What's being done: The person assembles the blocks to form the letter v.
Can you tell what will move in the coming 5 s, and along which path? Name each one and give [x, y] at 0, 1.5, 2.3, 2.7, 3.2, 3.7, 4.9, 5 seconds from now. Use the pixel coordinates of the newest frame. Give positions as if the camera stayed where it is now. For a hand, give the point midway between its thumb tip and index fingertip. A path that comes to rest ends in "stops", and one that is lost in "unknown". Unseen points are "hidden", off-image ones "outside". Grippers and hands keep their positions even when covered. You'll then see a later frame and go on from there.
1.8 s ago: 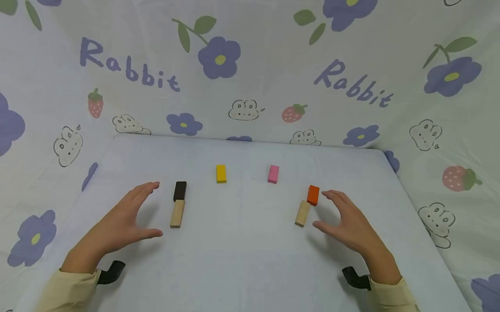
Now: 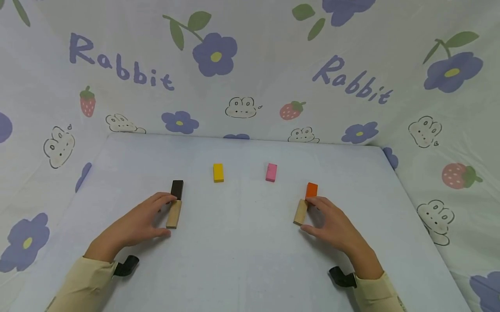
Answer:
plain wooden block: [173, 214] [176, 217] [188, 219] [193, 217] [202, 216] [210, 217] [225, 217] [226, 217]
plain wooden block: [301, 212] [300, 213] [291, 217] [285, 218] [278, 219] [271, 219] [259, 218] [257, 218]
left hand: [186, 210] [189, 212] [200, 214] [204, 212] [212, 212] [219, 213] [231, 213] [232, 212]
right hand: [303, 208] [302, 209] [294, 213] [288, 214] [282, 215] [276, 214] [265, 213] [264, 213]

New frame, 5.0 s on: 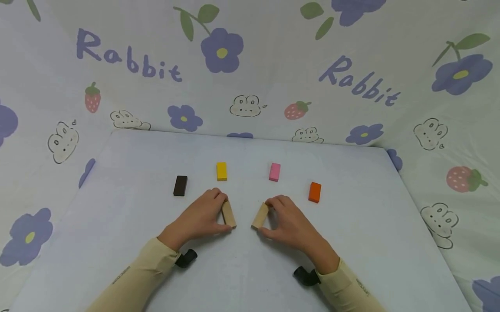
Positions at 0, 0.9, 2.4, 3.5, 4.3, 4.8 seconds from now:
left hand: [235, 211] [240, 211] [241, 209] [249, 231] [250, 236] [250, 237]
right hand: [267, 212] [260, 213] [257, 212] [309, 188] [311, 188] [313, 190]

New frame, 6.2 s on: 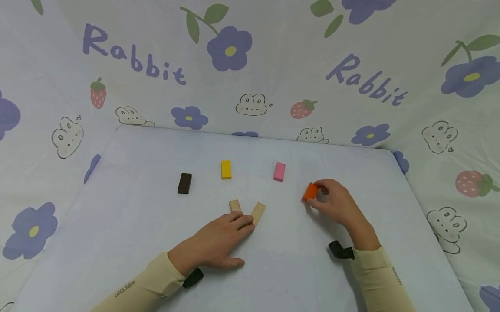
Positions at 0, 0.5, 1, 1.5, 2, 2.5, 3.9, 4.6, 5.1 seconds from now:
orange block: [310, 192] [305, 192] [299, 192] [292, 193] [287, 193] [282, 192] [268, 193] [266, 195] [265, 196]
right hand: [310, 190] [305, 190] [301, 190] [294, 191] [290, 190] [285, 190] [272, 191] [269, 194] [269, 194]

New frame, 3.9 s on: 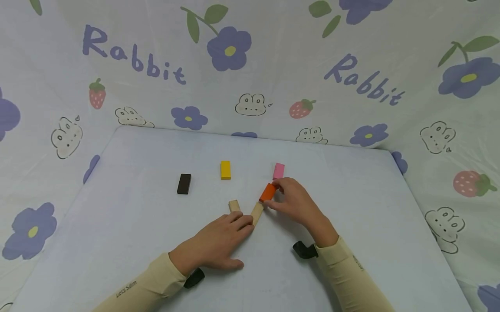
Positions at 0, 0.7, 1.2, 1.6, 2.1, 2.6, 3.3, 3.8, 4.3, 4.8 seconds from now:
right hand: [271, 191] [269, 194] [268, 194] [269, 194] [269, 193] [274, 187] [282, 174] [283, 170] stops

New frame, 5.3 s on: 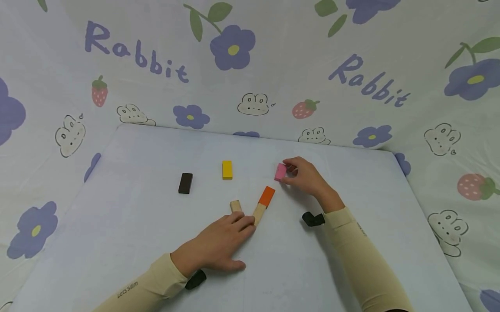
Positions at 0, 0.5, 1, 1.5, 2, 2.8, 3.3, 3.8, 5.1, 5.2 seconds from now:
pink block: [280, 172] [280, 172] [281, 173] [279, 174] [279, 175] [276, 178] stops
left hand: [255, 238] [255, 238] [255, 238] [255, 237] [255, 238] [255, 238] [255, 238] [255, 238] [257, 223] [256, 216]
right hand: [284, 170] [284, 171] [284, 171] [283, 172] [282, 174] [279, 176] [278, 178] [278, 179] [278, 182] [277, 185]

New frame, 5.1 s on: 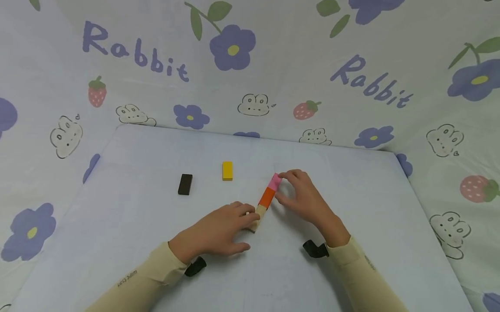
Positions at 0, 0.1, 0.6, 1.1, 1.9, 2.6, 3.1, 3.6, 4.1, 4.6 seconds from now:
left hand: [258, 225] [256, 218] [239, 195] [235, 183] [233, 177] [236, 173] stops
right hand: [279, 184] [278, 186] [269, 201] [256, 218] [245, 232] stops

